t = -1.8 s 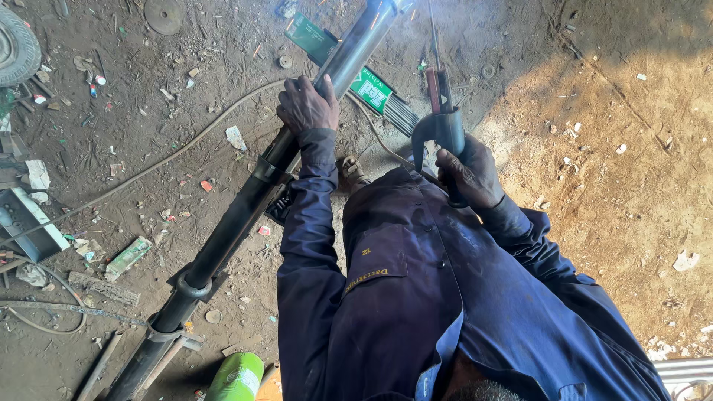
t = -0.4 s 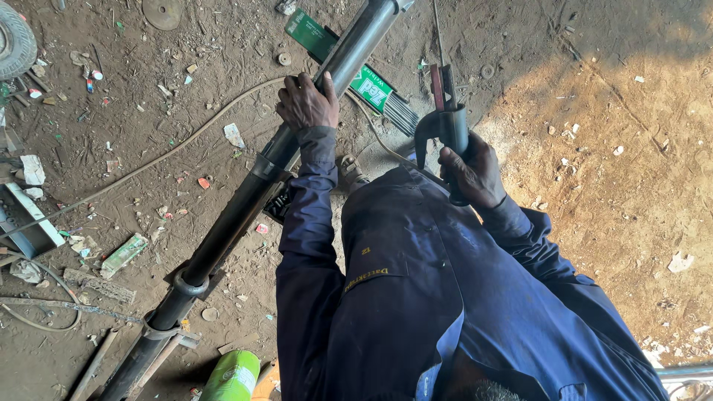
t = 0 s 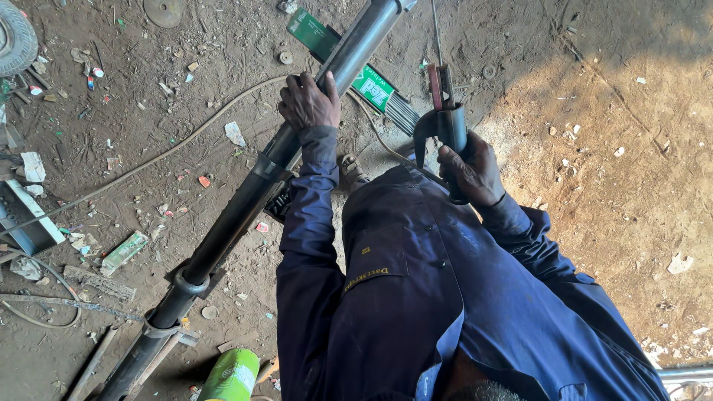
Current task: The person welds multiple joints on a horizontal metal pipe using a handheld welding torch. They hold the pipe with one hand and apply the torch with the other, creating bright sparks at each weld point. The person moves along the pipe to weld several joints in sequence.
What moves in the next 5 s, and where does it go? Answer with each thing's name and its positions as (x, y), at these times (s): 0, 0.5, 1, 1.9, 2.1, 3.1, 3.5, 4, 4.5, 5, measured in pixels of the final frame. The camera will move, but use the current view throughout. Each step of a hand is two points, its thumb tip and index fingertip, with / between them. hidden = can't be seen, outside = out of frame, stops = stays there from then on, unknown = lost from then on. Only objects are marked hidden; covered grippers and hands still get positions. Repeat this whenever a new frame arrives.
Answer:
welding electrode holder with red jaws: (450, 120) (448, 123) (448, 123) (466, 131) (469, 136) (534, 78) (563, 54) (571, 80) (524, 137) (491, 142)
left hand: (328, 72)/(308, 82) (327, 73)/(309, 83) (327, 74)/(308, 84) (318, 74)/(300, 86) (312, 76)/(295, 87) outside (313, 75)/(286, 44) (294, 129)/(257, 99) (292, 129)/(265, 96) (287, 121)/(264, 88)
right hand: (441, 150)/(444, 146) (439, 151)/(442, 147) (439, 150)/(441, 147) (453, 153)/(456, 146) (455, 155)/(459, 150) (524, 103)/(522, 106) (555, 81)/(552, 65) (589, 96)/(560, 94) (542, 169)/(524, 126) (503, 184)/(500, 130)

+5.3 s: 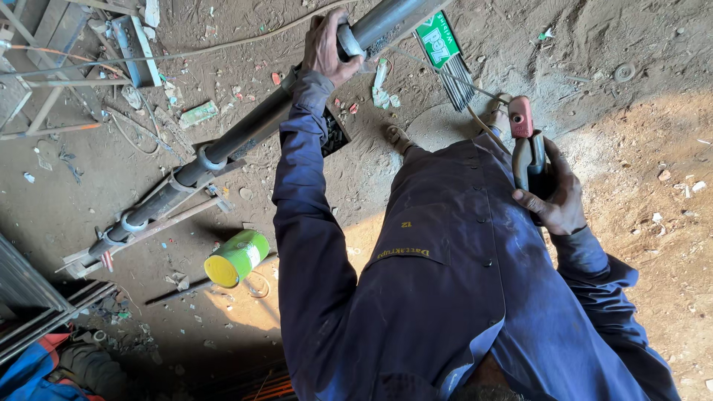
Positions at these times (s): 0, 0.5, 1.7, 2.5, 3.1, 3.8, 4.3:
welding electrode holder with red jaws: (527, 151) (522, 150) (526, 146) (527, 153) (525, 157) (518, 161) (517, 162)
left hand: (357, 54)/(344, 11) (357, 55)/(343, 10) (358, 54)/(345, 8) (361, 55)/(343, 6) (363, 58)/(345, 9) (364, 64)/(345, 15) (361, 70)/(348, 22)
right hand: (513, 195)/(545, 140) (509, 195)/(537, 138) (521, 183)/(536, 137) (512, 198)/(546, 142) (509, 204)/(539, 145) (504, 206)/(535, 148) (503, 209)/(535, 150)

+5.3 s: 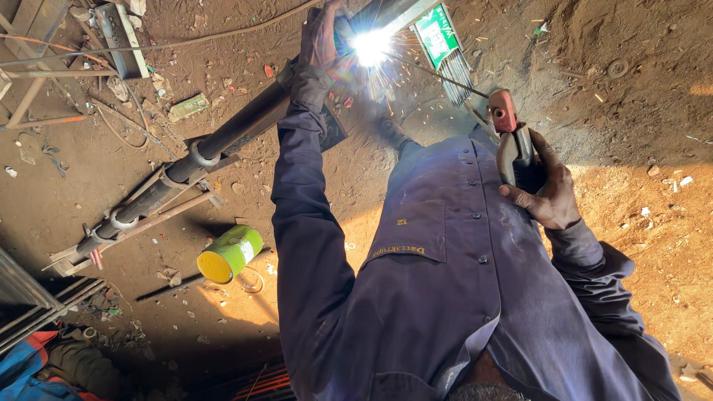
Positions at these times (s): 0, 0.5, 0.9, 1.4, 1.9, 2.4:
welding electrode holder with red jaws: (514, 144) (562, 153) (574, 151) (639, 61) outside outside
left hand: (359, 42)/outside (359, 60)/(345, 23) (350, 69)/(336, 35) (352, 38)/(336, 4) unknown
right hand: (501, 191)/(532, 131) (547, 197)/(572, 139) (561, 196)/(584, 139) (632, 117)/(650, 41) (646, 41)/outside outside

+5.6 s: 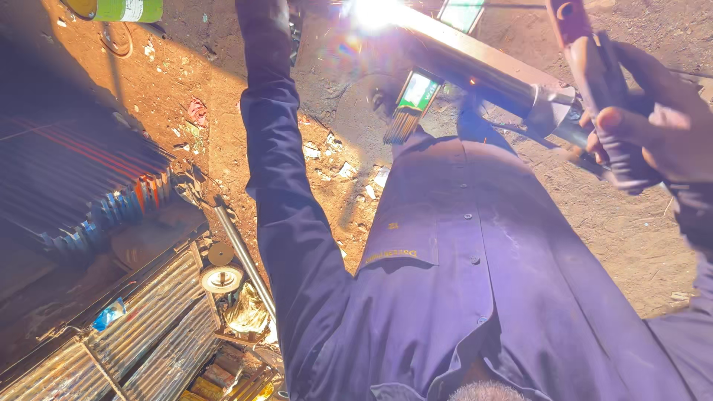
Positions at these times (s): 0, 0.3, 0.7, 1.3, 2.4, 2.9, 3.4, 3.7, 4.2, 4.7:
welding electrode holder with red jaws: (599, 80) (608, 120) (489, 192) (407, 204) (384, 199) (385, 197) (383, 197) (382, 194) (382, 189) (401, 186)
right hand: (599, 118)/(612, 52) (579, 180)/(632, 93) (451, 232)/(517, 184) (377, 224)/(427, 205) (355, 221)/(401, 202) (354, 220)/(401, 199) (353, 221)/(399, 198) (352, 219)/(399, 194) (359, 214)/(402, 188) (379, 218)/(416, 185)

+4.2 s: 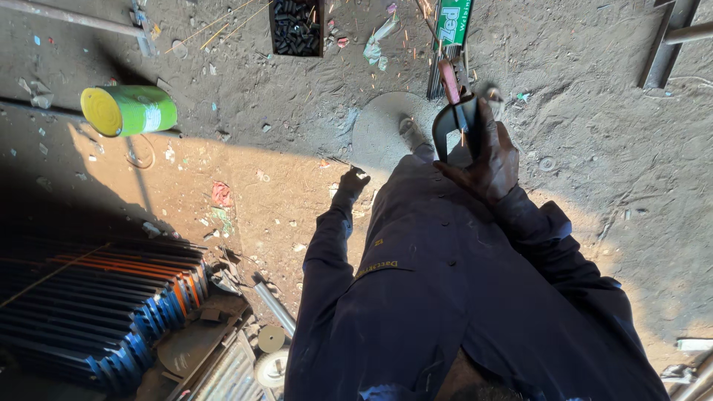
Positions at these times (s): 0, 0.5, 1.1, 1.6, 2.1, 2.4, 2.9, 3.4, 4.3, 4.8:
welding electrode holder with red jaws: (460, 115) (483, 99) (505, 77) (527, 103) (541, 96) (546, 93) (529, 82) (514, 75) (507, 76) (506, 74)
left hand: (377, 171)/(367, 164) (410, 177)/(397, 169) (426, 180)/(410, 175) (447, 186)/(428, 180) (451, 182)/(432, 177) (451, 181)/(431, 177) (433, 177)/(418, 171) (429, 177)/(412, 174) stops
right hand: (438, 165)/(486, 97) (465, 158)/(504, 82) (488, 141)/(530, 55) (520, 161)/(552, 82) (531, 159)/(564, 76) (529, 156)/(571, 73) (506, 143)/(555, 65) (491, 137)/(539, 57) (485, 139)/(531, 59) (486, 137)/(531, 55)

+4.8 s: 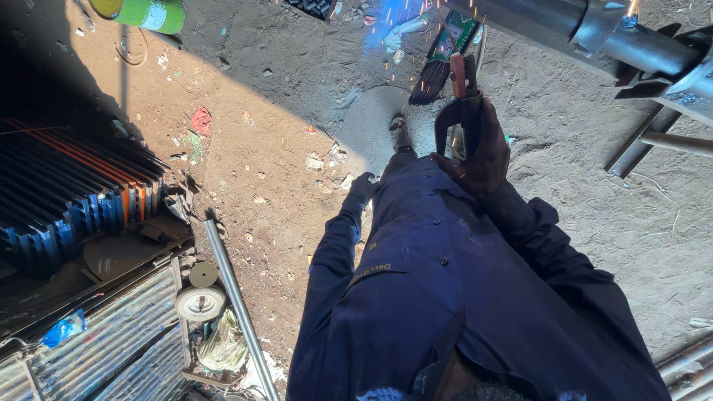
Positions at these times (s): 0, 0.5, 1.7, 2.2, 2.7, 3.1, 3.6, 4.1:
welding electrode holder with red jaws: (465, 107) (494, 114) (405, 131) (410, 133) (409, 127) (382, 120) (372, 129) (371, 130)
left hand: (390, 178)/(375, 170) (390, 180)/(376, 170) (312, 41)/(300, 21) outside outside outside outside outside
right hand: (433, 155)/(488, 99) (461, 161)/(519, 107) (384, 163)/(422, 118) (383, 157)/(428, 128) (377, 146)/(425, 130) (349, 131)/(396, 130) (338, 137)/(383, 140) (338, 139)/(383, 141)

